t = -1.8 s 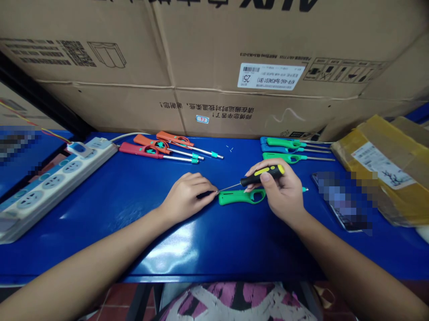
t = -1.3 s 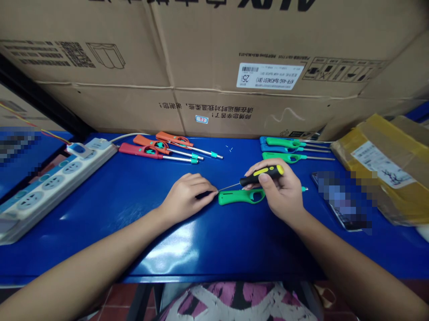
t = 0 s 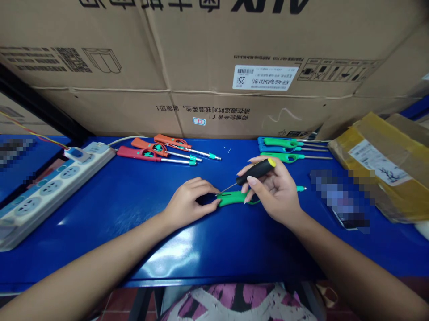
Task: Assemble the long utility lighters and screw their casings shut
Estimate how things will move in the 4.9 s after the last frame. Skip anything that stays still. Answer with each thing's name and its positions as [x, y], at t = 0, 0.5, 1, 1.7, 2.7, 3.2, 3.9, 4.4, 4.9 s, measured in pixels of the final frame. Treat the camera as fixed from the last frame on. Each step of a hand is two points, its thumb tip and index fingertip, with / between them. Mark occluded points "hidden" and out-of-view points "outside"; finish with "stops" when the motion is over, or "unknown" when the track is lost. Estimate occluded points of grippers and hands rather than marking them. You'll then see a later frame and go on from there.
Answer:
black and yellow screwdriver: [250, 175] [254, 179] [248, 184] [247, 183] [247, 191] [249, 194] [247, 194] [241, 189] [242, 190]
left hand: [220, 200]/[222, 196] [230, 216]/[230, 200] stops
right hand: [249, 178]/[252, 163] [249, 183]/[253, 162] [240, 191]/[243, 169] [243, 192]/[245, 161] [250, 196]/[241, 166] [236, 200]/[241, 178] [236, 202]/[234, 184] [244, 192]/[232, 169] [237, 195]/[228, 185]

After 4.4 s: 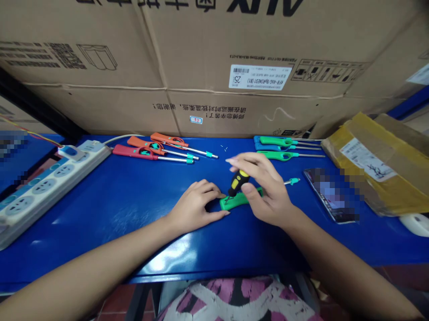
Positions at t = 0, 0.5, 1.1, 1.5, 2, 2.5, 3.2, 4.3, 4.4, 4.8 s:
black and yellow screwdriver: [237, 185] [238, 185] [236, 188] [233, 191] [230, 192] [235, 189] [233, 192] [236, 186] [243, 179] [241, 165]
green utility lighter: [248, 196] [248, 196] [248, 196] [248, 196] [247, 197] [247, 196] [248, 198] [247, 196] [243, 193] [233, 193]
left hand: [228, 213]/[226, 199] [228, 212]/[226, 198] [229, 212]/[226, 200] [229, 212]/[226, 199] [228, 212]/[226, 201] [228, 211]/[226, 200] [228, 211]/[224, 202] [226, 209]/[221, 201] [219, 208]/[215, 200] [222, 208]/[218, 192]
right hand: [240, 188]/[228, 165] [233, 191]/[224, 180] [244, 190]/[222, 165] [240, 196]/[217, 177] [230, 201]/[219, 187] [231, 196]/[221, 180] [225, 203]/[223, 184] [234, 194]/[233, 182] [248, 176]/[253, 162] [246, 166]/[248, 154]

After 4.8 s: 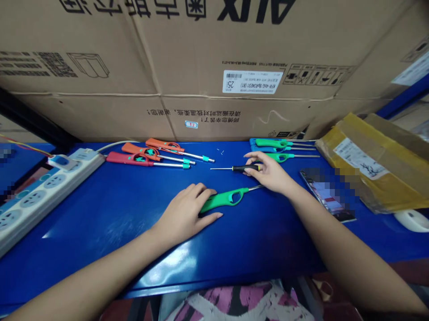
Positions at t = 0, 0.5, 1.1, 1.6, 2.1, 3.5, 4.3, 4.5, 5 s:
green utility lighter: [231, 197] [221, 203] [228, 201] [225, 199] [225, 200] [263, 156] [279, 158] stops
red utility lighter body casing: [134, 159] [134, 159] [134, 159] [134, 159] [134, 159] [132, 158] [138, 161] [148, 166] [171, 175]
left hand: [221, 213]/[216, 197] [206, 207]/[208, 195] [215, 210]/[220, 196] [218, 211]/[217, 195] [220, 210]/[217, 200] [178, 170]/[180, 165] [180, 173]/[184, 171] [192, 179]/[196, 178] [187, 187]/[192, 164]
right hand: [243, 169]/[245, 157] [272, 206]/[272, 197] [243, 201]/[243, 199] [238, 196]/[235, 197] [236, 197]/[236, 199] [266, 159]/[260, 157] [279, 158]/[279, 153] [273, 156]/[274, 148] [227, 203]/[224, 192]

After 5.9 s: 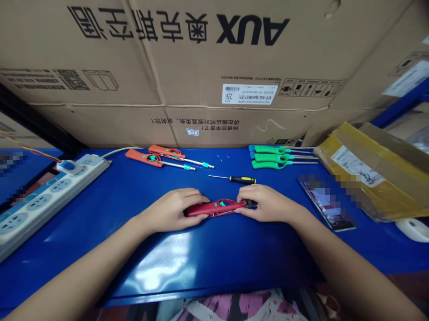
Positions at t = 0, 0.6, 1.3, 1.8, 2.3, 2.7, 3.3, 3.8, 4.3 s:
red utility lighter body casing: [216, 210] [217, 213] [218, 214] [221, 213] [219, 195] [218, 196] [217, 206] [221, 210] [223, 221]
red casing cover half: [214, 207] [218, 190] [217, 185] stops
teal lighter trigger: [222, 203] [225, 209] [230, 210] [233, 208] [228, 211] [228, 211] [227, 215] [237, 197] [233, 200]
lighter fuel tank and nozzle assembly: hidden [237, 211] [236, 211] [240, 213] [238, 206] [236, 200] [232, 190] stops
left hand: [206, 217]/[212, 206] [203, 205]/[202, 198] [212, 222]/[211, 212] [210, 225]/[212, 211] [204, 194]/[208, 185] [205, 199]/[206, 192] [207, 211]/[210, 206] [207, 217]/[213, 216] [211, 220]/[219, 217]
right hand: [237, 211]/[242, 209] [238, 185]/[238, 190] [231, 214]/[236, 213] [241, 218]/[241, 207] [239, 196]/[238, 197] [240, 198]/[239, 196] [231, 221]/[234, 217] [241, 198]/[240, 196] [239, 202]/[238, 199]

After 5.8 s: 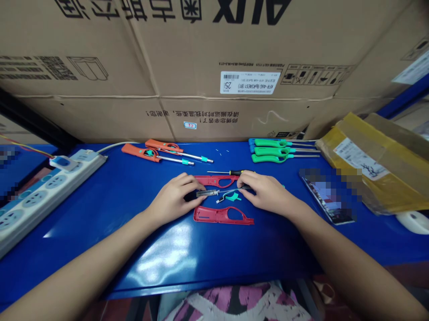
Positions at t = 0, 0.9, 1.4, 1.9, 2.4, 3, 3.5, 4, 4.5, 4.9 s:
left hand: [205, 196]/[207, 192] [204, 195]/[208, 192] [204, 196]/[209, 190] [205, 196]/[209, 193] [205, 196]/[210, 192] [205, 197]/[209, 193] [206, 199]/[211, 195] [203, 195]/[207, 189] [210, 220]/[212, 208] [209, 220]/[211, 207]
right hand: [244, 190]/[242, 190] [241, 189]/[240, 187] [237, 196]/[234, 196] [238, 189]/[233, 185] [236, 195]/[237, 197] [235, 194]/[235, 198] [236, 187]/[236, 191] [250, 195]/[248, 190] [250, 186]/[245, 186] [236, 200]/[235, 198]

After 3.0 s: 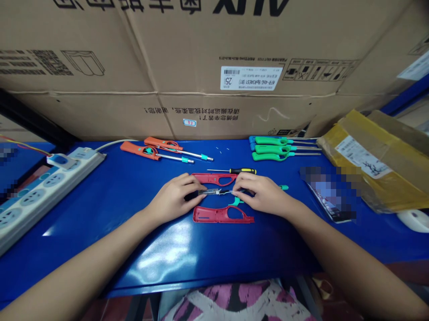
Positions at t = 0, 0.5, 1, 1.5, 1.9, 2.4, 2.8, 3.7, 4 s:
red utility lighter body casing: [223, 215] [223, 215] [223, 215] [220, 209] stops
teal lighter trigger: [235, 202] [235, 202] [235, 202] [235, 202] [235, 196] [243, 193] [234, 193] [244, 192] [244, 192]
left hand: [205, 195]/[209, 192] [205, 197]/[211, 193] [203, 193]/[207, 187] [210, 218]/[212, 206] [209, 218]/[211, 205] [209, 220]/[210, 200] [207, 201]/[200, 204] [205, 192]/[205, 190] [202, 192]/[208, 189]
right hand: [235, 192]/[235, 196] [237, 186]/[236, 189] [250, 193]/[249, 189] [250, 184]/[245, 184] [236, 198]/[236, 196] [245, 196]/[242, 195] [235, 195]/[231, 195] [243, 188]/[239, 182] [245, 185]/[244, 187]

